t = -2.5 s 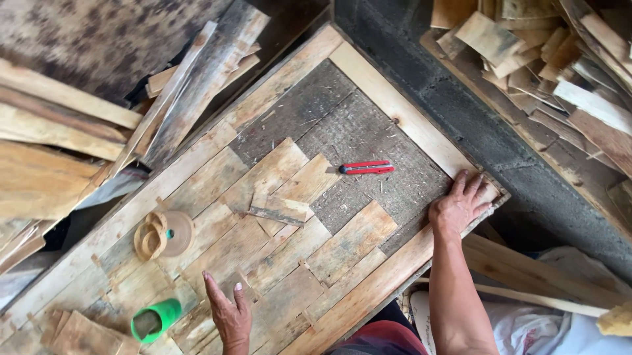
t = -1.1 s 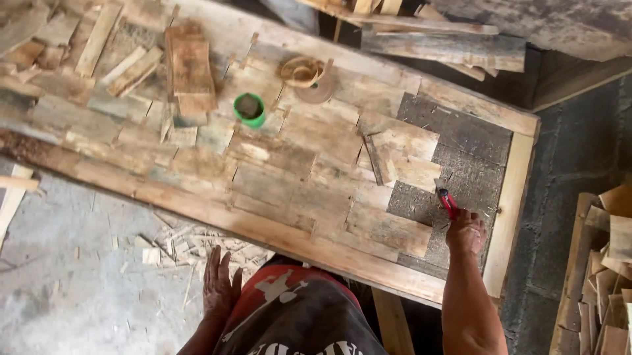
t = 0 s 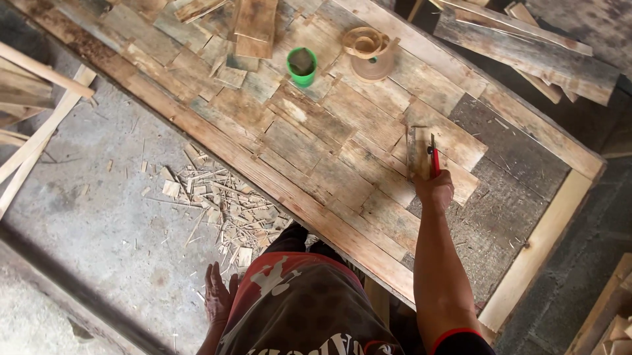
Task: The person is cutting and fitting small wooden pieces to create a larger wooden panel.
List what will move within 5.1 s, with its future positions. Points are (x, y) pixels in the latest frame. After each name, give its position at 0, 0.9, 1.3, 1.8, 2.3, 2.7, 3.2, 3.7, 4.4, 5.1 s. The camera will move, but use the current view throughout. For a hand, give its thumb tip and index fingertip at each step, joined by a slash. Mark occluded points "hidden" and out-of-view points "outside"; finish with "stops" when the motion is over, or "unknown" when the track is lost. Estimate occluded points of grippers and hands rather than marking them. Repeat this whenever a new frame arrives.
red utility knife: (434, 161) (382, 159) (349, 176) (345, 183) stops
narrow dark-streaked wood scrap: (420, 152) (353, 150) (341, 142) stops
left hand: (236, 276)/(214, 261) (237, 201)/(223, 189) (244, 92)/(249, 94) (254, 86)/(255, 86) (260, 143)/(233, 130) (259, 151)/(226, 161) (274, 165)/(242, 172) (275, 168)/(240, 170) (316, 173)/(288, 149) (312, 183)/(291, 157)
right hand: (412, 174)/(437, 174) (368, 172)/(374, 176) (349, 183)/(354, 180) (369, 195)/(372, 189) (471, 247)/(471, 255) (468, 246)/(468, 253) (454, 236)/(454, 241) (479, 233)/(471, 229) (447, 223)/(446, 221) (471, 223)/(451, 233)

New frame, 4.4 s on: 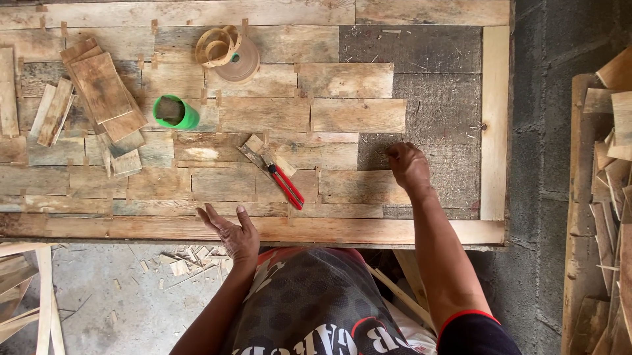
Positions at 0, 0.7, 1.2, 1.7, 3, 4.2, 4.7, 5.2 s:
left hand: (240, 206)/(202, 203) (245, 215)/(211, 207) (243, 222)/(209, 216) (249, 217)/(218, 207) (256, 219)/(233, 201) (245, 231)/(215, 225) (243, 234)/(212, 229) (243, 236)/(214, 233)
right hand: (390, 155)/(389, 154) (414, 137)/(405, 157) (423, 103)/(422, 101) (395, 154)/(391, 152) (398, 184)/(399, 184) (391, 36)/(398, 24) (397, 28)/(395, 26) (375, 25)/(374, 38)

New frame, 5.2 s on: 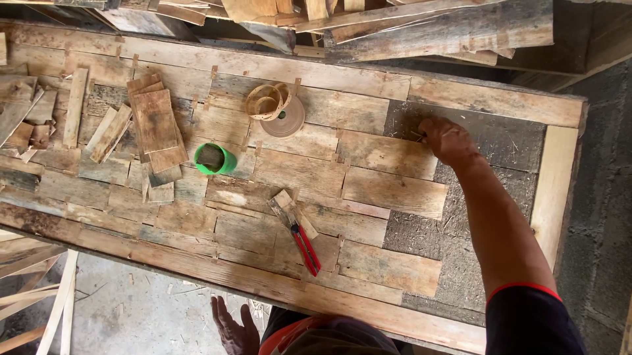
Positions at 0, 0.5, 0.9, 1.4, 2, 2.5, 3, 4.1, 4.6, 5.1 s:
wide light rectangular wood veneer piece: (167, 158) (167, 158) (167, 158) (167, 158) (167, 158) (154, 172) (88, 155) (301, 275) (320, 240) (373, 269)
left hand: (245, 306)/(218, 297) (248, 307)/(221, 298) (230, 310)/(202, 307) (175, 286)/(157, 284) (157, 189)/(154, 192) (154, 175)/(150, 185) (105, 189)/(104, 195) (258, 262)/(255, 257) (281, 258)/(282, 257) (324, 270)/(325, 263)
right hand: (427, 121)/(424, 130) (402, 126)/(405, 127) (339, 187)/(340, 193) outside/(231, 354) (266, 309)/(266, 296) (270, 307)/(273, 294) (263, 308)/(267, 295) (342, 293)/(352, 281) (329, 297)/(335, 281) (378, 288)/(381, 288)

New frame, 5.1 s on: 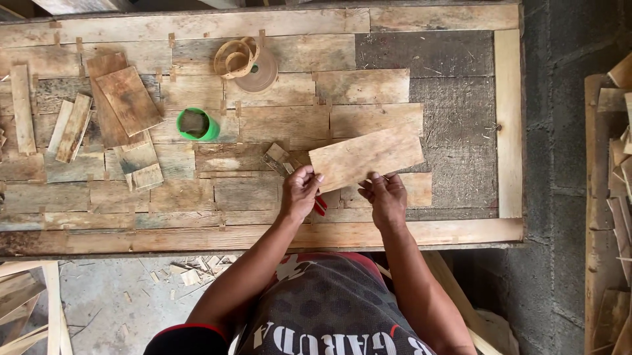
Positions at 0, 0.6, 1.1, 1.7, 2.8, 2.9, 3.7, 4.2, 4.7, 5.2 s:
wide light rectangular wood veneer piece: (366, 158) (436, 153) (432, 145) (430, 145) (424, 143) (424, 143) (425, 143) (424, 145) (424, 145) (432, 141)
left hand: (322, 175)/(321, 171) (366, 173)/(374, 163) (364, 168)/(374, 158) (368, 166)/(378, 156) (360, 168)/(374, 157) (360, 166)/(375, 156) (368, 161)/(375, 159) (367, 159)/(383, 150) (371, 157)/(382, 150) (383, 166)/(386, 149)
right hand: (375, 175)/(377, 175) (437, 166)/(435, 169) (431, 160)/(430, 163) (430, 160)/(429, 164) (465, 159)/(468, 160) (464, 160)/(466, 161) (463, 162)/(464, 162) (462, 163)/(464, 163) (462, 166)/(464, 164) (429, 187)/(433, 190)

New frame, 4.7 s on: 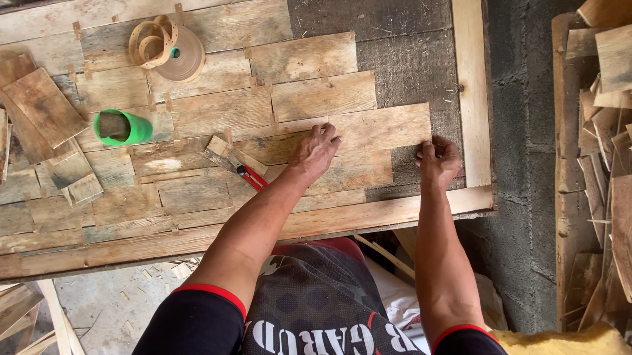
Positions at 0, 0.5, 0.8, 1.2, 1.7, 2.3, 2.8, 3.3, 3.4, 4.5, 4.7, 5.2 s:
wide light rectangular wood veneer piece: (380, 128) (384, 125) (383, 125) (383, 124) (383, 122) (382, 123) (382, 123) (382, 123) (382, 125) (390, 122) (393, 123) (395, 115)
left hand: (326, 147)/(339, 137) (340, 156)/(342, 136) (340, 156)/(340, 136) (341, 153)/(341, 136) (339, 151)/(340, 134) (340, 158)/(339, 134) (342, 155)/(339, 134) (339, 153)/(338, 129) (337, 153)/(336, 130) (188, 218)/(185, 222) (172, 213)/(171, 221) (145, 113)/(142, 112)
right hand: (429, 143)/(431, 141) (395, 170)/(400, 173) (393, 171)/(400, 174) (393, 171)/(399, 173) (394, 172)/(398, 173) (393, 171)/(399, 174) (426, 161)/(429, 155) (349, 150)/(366, 118) (347, 150)/(364, 118) (345, 158)/(358, 124) (346, 161)/(357, 127) (288, 184)/(292, 167)

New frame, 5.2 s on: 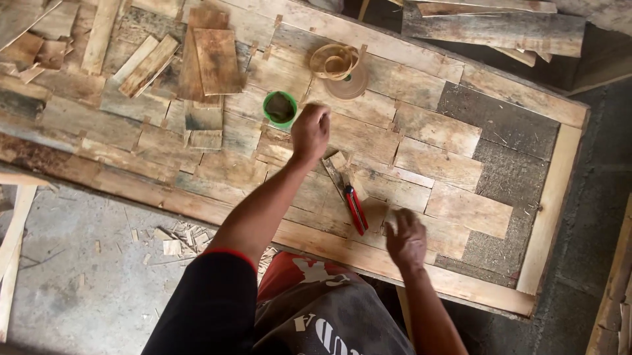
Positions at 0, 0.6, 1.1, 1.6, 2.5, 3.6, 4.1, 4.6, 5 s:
red utility knife: (354, 208) (353, 192) (355, 192) (353, 206) (397, 230) (395, 233) (403, 232) (409, 235) (392, 197)
narrow dark-streaked wood scrap: (338, 171) (338, 171) (338, 171) (338, 171) (338, 171) (207, 60) (194, 72) stops
roll of brown paper tape: (342, 72) (346, 62) (346, 57) (382, 97) (384, 114) (384, 114) (389, 116) (387, 112) (385, 108)
left hand: (327, 113)/(327, 111) (352, 93)/(346, 60) (348, 82)/(349, 67) (373, 127)/(391, 95) (337, 157)/(350, 134) (210, 65)/(208, 68) (346, 147)/(345, 149) (323, 121)/(324, 107) (331, 174)/(335, 167)
right hand: (386, 223)/(395, 211) (356, 211)/(368, 197) (359, 209)/(368, 201) (364, 219)/(367, 220) (386, 251)/(390, 242) (381, 251)/(385, 246) (387, 248)/(390, 242) (392, 250)/(392, 244) (371, 210)/(367, 203)

